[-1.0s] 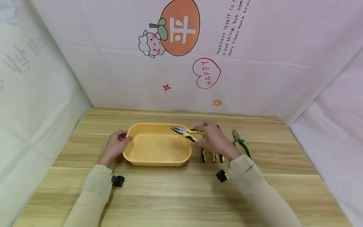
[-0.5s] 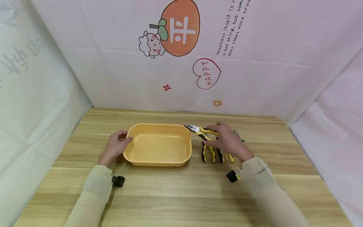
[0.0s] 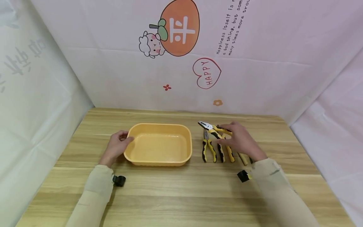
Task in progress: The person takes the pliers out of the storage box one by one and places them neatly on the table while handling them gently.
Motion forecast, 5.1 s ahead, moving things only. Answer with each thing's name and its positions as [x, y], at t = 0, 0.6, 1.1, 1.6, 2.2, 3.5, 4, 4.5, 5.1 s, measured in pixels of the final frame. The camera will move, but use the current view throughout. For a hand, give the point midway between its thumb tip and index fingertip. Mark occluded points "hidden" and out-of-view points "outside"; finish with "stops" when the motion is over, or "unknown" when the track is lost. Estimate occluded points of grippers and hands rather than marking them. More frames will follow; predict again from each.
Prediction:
yellow and black combination pliers: [215, 131] [231, 131] [241, 132] [248, 132] [255, 133] [260, 138] [258, 141] stops
right hand: [222, 134] [237, 136] [247, 136] [253, 136] [260, 137] [265, 142] [264, 145] stops

